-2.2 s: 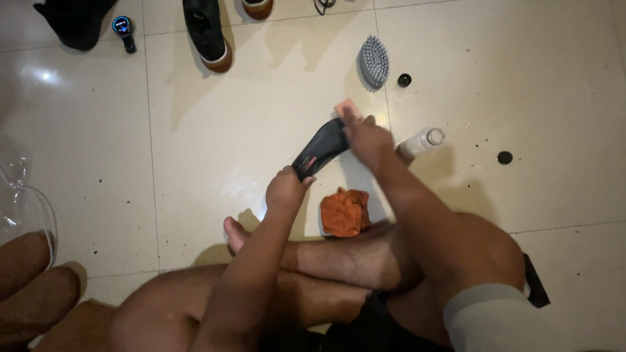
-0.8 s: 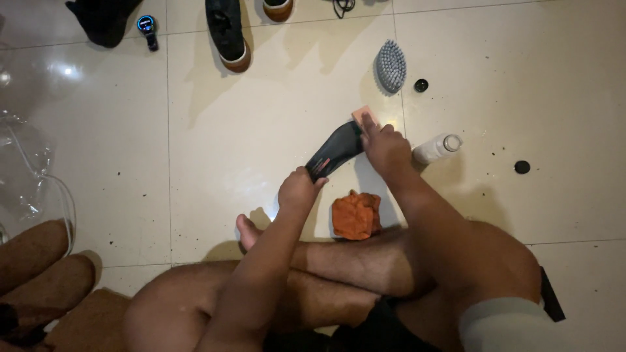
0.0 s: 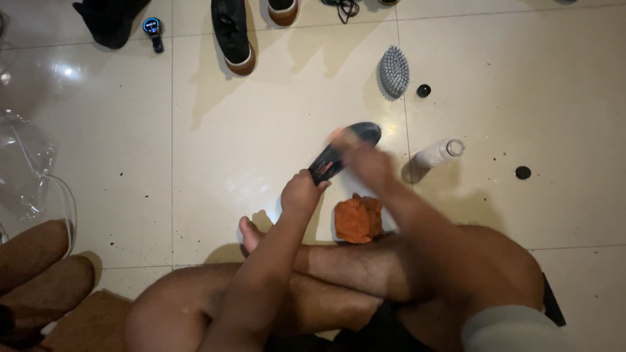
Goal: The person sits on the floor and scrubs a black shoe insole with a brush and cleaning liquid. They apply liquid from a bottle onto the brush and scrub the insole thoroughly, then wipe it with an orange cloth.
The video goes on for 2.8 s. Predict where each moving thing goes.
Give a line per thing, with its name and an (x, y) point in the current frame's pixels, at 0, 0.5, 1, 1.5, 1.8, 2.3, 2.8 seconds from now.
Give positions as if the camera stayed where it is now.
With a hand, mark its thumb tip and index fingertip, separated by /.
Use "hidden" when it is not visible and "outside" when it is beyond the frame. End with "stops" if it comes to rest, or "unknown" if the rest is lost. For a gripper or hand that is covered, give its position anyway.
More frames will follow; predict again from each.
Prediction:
small wooden scrub brush: (344, 143) (365, 133) (378, 128) (375, 129) (342, 151) (355, 139) (352, 141)
right hand: (347, 160)/(350, 153) (353, 146)/(365, 134) (372, 140)/(377, 116) (366, 143)/(373, 119) (346, 167)/(347, 163) (355, 155)/(363, 152) (348, 161)/(350, 141)

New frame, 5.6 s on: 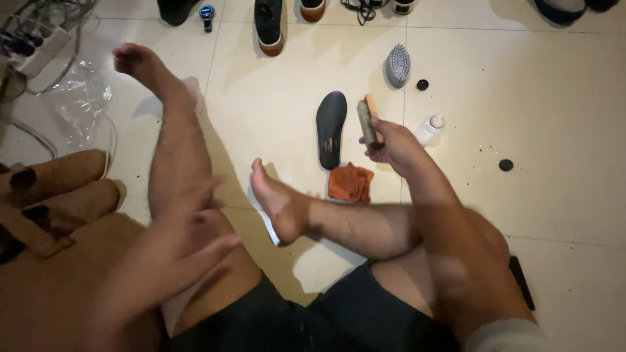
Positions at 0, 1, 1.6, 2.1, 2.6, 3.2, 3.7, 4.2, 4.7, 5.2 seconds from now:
black shoe insole: (331, 128) (313, 137) (325, 124) (332, 139) (335, 133) (336, 133) (338, 133) stops
small wooden scrub brush: (370, 121) (356, 124) (357, 110) (354, 122) (361, 118) (347, 118) (333, 132) (333, 134) (361, 111) (375, 97)
left hand: (137, 68)/(134, 54) (302, 110)/(298, 108) (298, 149)/(298, 148) (326, 162)/(326, 144) (332, 163)/(327, 146) (327, 167)/(328, 157) (321, 172)/(327, 158) stops
right hand: (373, 118)/(366, 127) (356, 124)/(360, 130) (355, 124)/(367, 117) (354, 139)/(364, 122) (361, 132)/(367, 117) (348, 131)/(353, 121) (342, 139)/(342, 124) (335, 146)/(334, 134) (356, 125)/(358, 111) (361, 107)/(365, 104)

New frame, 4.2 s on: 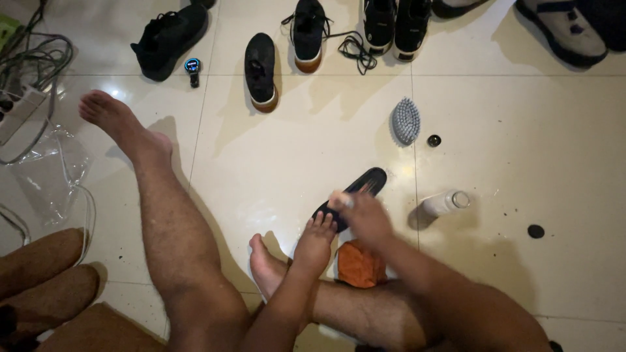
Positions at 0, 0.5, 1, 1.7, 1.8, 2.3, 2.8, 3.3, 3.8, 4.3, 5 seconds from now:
black shoe insole: (350, 200) (348, 203) (352, 200) (350, 197) (347, 203) (351, 203) (347, 204) (345, 199) (344, 199) (342, 200) (334, 193)
small wooden scrub brush: (342, 202) (372, 178) (388, 167) (347, 196) (373, 175) (387, 170) (376, 173) (375, 200) (380, 217) stops
white cleaning liquid bottle: (445, 203) (445, 203) (445, 203) (445, 203) (445, 203) (445, 203) (445, 203) (445, 203) (441, 206) (435, 197) (410, 219)
left hand: (326, 237)/(334, 223) (326, 236)/(335, 221) (325, 237)/(335, 222) (322, 237)/(334, 221) (321, 238)/(333, 222) (322, 238)/(334, 222) (322, 237)/(334, 221) (321, 235)/(327, 219) (326, 230)/(322, 218) (334, 230)/(318, 222) (332, 228)/(316, 223)
right hand: (344, 212)/(342, 198) (367, 190)/(368, 174) (373, 174)/(377, 169) (346, 208)/(341, 191) (363, 194)/(361, 177) (353, 181)/(364, 177) (366, 181)/(378, 178) (382, 202)/(385, 204) (419, 215)/(453, 200) (416, 207)/(435, 188) (401, 233)/(418, 214)

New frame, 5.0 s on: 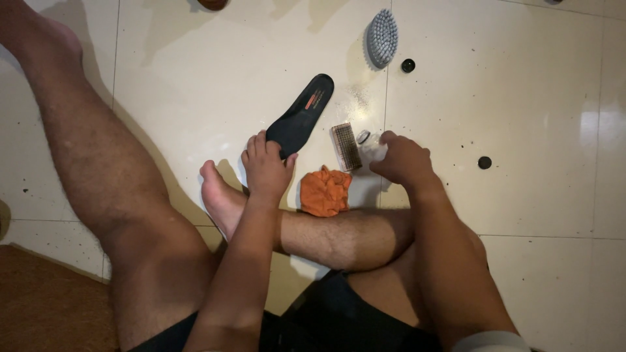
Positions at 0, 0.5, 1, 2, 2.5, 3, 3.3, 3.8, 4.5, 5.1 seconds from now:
black shoe insole: (298, 119) (299, 118) (299, 117) (301, 118) (301, 118) (303, 117) (300, 119) (299, 122) (315, 137) (316, 138)
small wooden scrub brush: (345, 147) (345, 147) (345, 147) (345, 147) (345, 147) (345, 147) (345, 147) (346, 141) (324, 132) (322, 125)
white cleaning liquid bottle: (378, 150) (371, 148) (369, 144) (367, 144) (367, 145) (420, 130) (428, 139) stops
left hand: (295, 158)/(277, 151) (295, 157)/(278, 152) (296, 158)/(278, 152) (296, 157)/(278, 152) (296, 157)/(279, 151) (299, 158)/(285, 140) (292, 156)/(286, 142) (295, 160)/(281, 153) (303, 175)/(299, 152) (305, 177)/(301, 156)
right hand: (367, 163)/(385, 145) (363, 162)/(379, 141) (358, 162)/(376, 141) (356, 160)/(375, 139) (359, 161)/(373, 139) (404, 145)/(422, 123) (410, 151)/(426, 147) (340, 154)/(359, 144) (326, 154)/(320, 123) (320, 142)/(312, 117)

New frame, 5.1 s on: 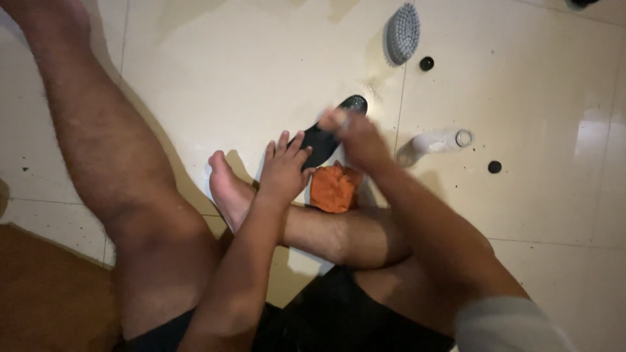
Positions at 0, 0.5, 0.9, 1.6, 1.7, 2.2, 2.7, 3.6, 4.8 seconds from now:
small wooden scrub brush: (335, 122) (360, 100) (354, 102) (349, 104) (361, 97) (336, 126) (333, 149) (381, 104) (371, 95)
left hand: (314, 173)/(311, 151) (309, 172)/(309, 152) (305, 170)/(304, 154) (302, 170)/(305, 154) stops
right hand: (332, 139)/(326, 113) (349, 115)/(347, 96) (340, 111)/(352, 96) (339, 108)/(341, 108) (355, 111)/(355, 89) (332, 113)/(332, 124) (328, 144)/(328, 145) (374, 115)/(369, 109) (356, 108)/(360, 96)

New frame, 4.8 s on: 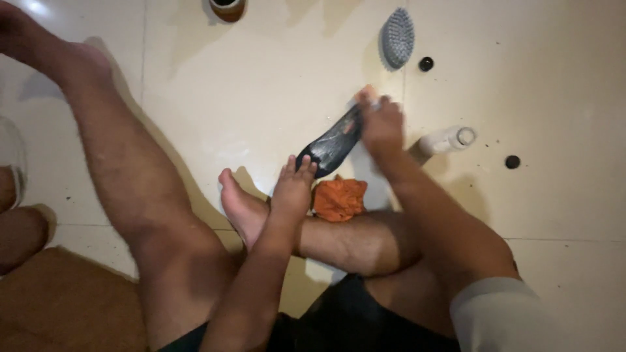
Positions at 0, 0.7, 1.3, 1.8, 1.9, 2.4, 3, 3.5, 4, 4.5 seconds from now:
black shoe insole: (335, 142) (330, 144) (330, 145) (333, 142) (332, 145) (330, 147) (333, 142) (337, 148) (334, 144) (321, 137)
small wooden scrub brush: (370, 102) (346, 124) (318, 163) (317, 161) (358, 120) (350, 126) (324, 152) (369, 118) (380, 113) (344, 122)
left hand: (310, 182)/(314, 166) (305, 185)/(308, 172) (302, 187)/(306, 174) (302, 187)/(306, 177) (302, 186)/(306, 174) (304, 186)/(306, 173) (304, 186)/(306, 174) (308, 187)/(308, 173) (307, 184)/(308, 175) (320, 155)/(317, 136)
right hand: (356, 116)/(360, 103) (334, 133)/(335, 123) (318, 155)/(320, 146) (318, 178)/(312, 154) (336, 139)/(347, 124) (348, 141)/(351, 129) (324, 164)/(321, 155) (359, 133)/(357, 116) (375, 113)/(391, 103) (340, 131)/(351, 114)

